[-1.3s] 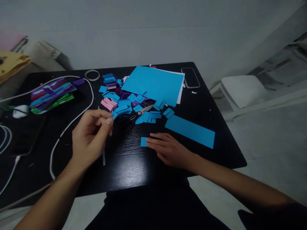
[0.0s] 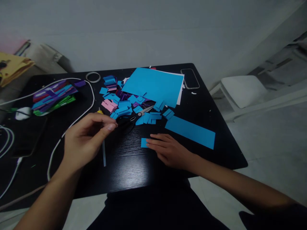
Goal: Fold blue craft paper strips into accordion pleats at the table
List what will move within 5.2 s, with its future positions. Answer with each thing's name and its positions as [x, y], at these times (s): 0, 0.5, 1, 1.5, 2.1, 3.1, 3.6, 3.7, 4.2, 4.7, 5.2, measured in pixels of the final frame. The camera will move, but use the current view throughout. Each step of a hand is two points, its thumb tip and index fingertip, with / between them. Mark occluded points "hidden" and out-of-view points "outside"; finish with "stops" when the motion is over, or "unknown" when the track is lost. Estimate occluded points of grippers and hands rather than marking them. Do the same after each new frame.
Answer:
left hand: [115, 126]/[114, 122] [117, 125]/[114, 119] [125, 125]/[125, 119] [142, 148]/[146, 140] [140, 155]/[148, 144] [139, 157]/[148, 144] [139, 157]/[148, 144] [139, 157]/[148, 144] [139, 156]/[148, 144] [139, 157]/[145, 147] [139, 157]/[145, 145]
right hand: [157, 151]/[145, 146] [157, 151]/[145, 145] [157, 151]/[146, 145] [157, 151]/[145, 146] [155, 155]/[145, 145] [150, 164]/[145, 147] [148, 156]/[145, 148] [148, 156]/[145, 148] [153, 154]/[145, 146] [154, 150]/[147, 142] [152, 150]/[146, 141]

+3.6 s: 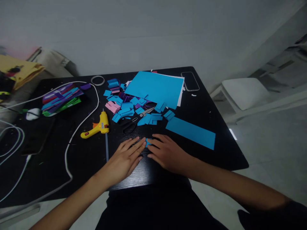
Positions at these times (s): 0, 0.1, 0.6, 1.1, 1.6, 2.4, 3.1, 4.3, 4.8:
small folded blue paper piece: [147, 143] [147, 143] [147, 143] [148, 143] [148, 143] [148, 142] [148, 142] [146, 138] [144, 132]
left hand: [140, 157]/[149, 145] [140, 157]/[149, 145] [141, 156]/[149, 144] [141, 157]/[146, 147] [141, 157]/[147, 145] [141, 154]/[147, 145] [140, 154]/[148, 141] [143, 146]/[146, 135] [140, 132]/[140, 132]
right hand: [149, 156]/[146, 148] [149, 156]/[146, 148] [154, 154]/[146, 146] [155, 150]/[149, 142] [153, 150]/[148, 142] [151, 149]/[148, 143] [154, 150]/[147, 145] [151, 141]/[147, 140] [145, 135]/[145, 133]

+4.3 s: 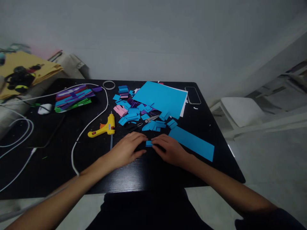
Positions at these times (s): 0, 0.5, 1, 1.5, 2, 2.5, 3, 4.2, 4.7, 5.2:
small folded blue paper piece: [149, 144] [148, 137] [147, 138] [148, 136] [147, 137] [147, 137] [148, 139] [147, 136] stops
left hand: [145, 151]/[149, 140] [144, 137]/[143, 137] [147, 141]/[145, 143] [146, 138]/[143, 140] [146, 139]/[144, 142] [145, 140]/[143, 140] [145, 141]/[145, 143] [144, 138]/[142, 141] stops
right hand: [153, 147]/[150, 145] [149, 140]/[148, 139] [149, 140]/[150, 141] [148, 138]/[150, 141] [148, 139]/[150, 141] [148, 140]/[149, 141] [149, 141]/[149, 142] [148, 138]/[151, 140] stops

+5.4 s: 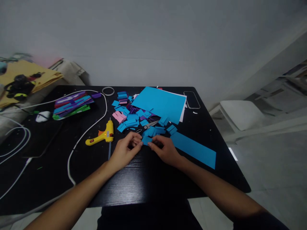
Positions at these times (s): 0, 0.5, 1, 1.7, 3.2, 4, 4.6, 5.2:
small folded blue paper piece: [146, 141] [122, 119] [130, 120] [133, 120] stops
long blue paper strip: [193, 149] [193, 149] [193, 149] [193, 149] [188, 165] [167, 164] [149, 167] [135, 172]
left hand: [142, 143]/[141, 142] [124, 123]/[122, 117] [128, 125]/[127, 116] [130, 128]/[130, 119] [138, 140]/[142, 142] [142, 143]/[146, 140] [144, 142]/[138, 151] [138, 139]/[136, 150]
right hand: [148, 143]/[151, 146] [148, 143]/[149, 146] [148, 144]/[149, 147] [148, 144]/[148, 147] [174, 148]/[172, 136] [159, 146]/[160, 141] [145, 145]/[148, 135] [145, 143]/[148, 143]

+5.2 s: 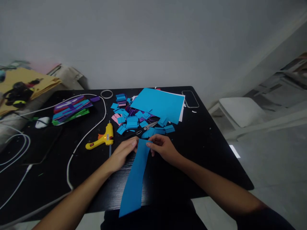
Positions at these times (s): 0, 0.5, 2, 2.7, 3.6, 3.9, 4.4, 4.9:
long blue paper strip: [136, 174] [133, 170] [124, 174] [124, 174] [123, 174] [122, 174] [123, 178] [123, 179]
left hand: [138, 140]/[136, 152] [148, 148]/[148, 150] [146, 146]/[141, 153] [145, 147]/[141, 152] [144, 148]/[141, 152] [144, 150]/[141, 153] [143, 153]/[141, 156] [144, 153]/[142, 156]
right hand: [145, 144]/[148, 144] [147, 142]/[148, 142] [144, 148]/[147, 150] [146, 146]/[147, 149] [144, 153]/[144, 148] [144, 154]/[144, 149] [143, 156]/[143, 152] [143, 156]/[143, 152]

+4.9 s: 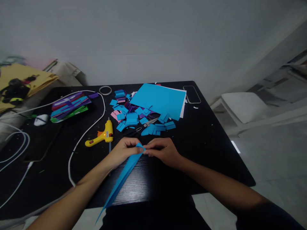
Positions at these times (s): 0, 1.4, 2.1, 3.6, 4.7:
long blue paper strip: [123, 176] [134, 173] [132, 167] [154, 172] [157, 173]
left hand: [144, 150]/[142, 153] [143, 140]/[142, 149] [145, 147]/[142, 155] [148, 148]/[140, 154] [146, 150]/[144, 149]
right hand: [143, 153]/[143, 149] [147, 144]/[149, 147] [152, 137]/[154, 141] [145, 145]/[147, 148] [146, 144]/[147, 147]

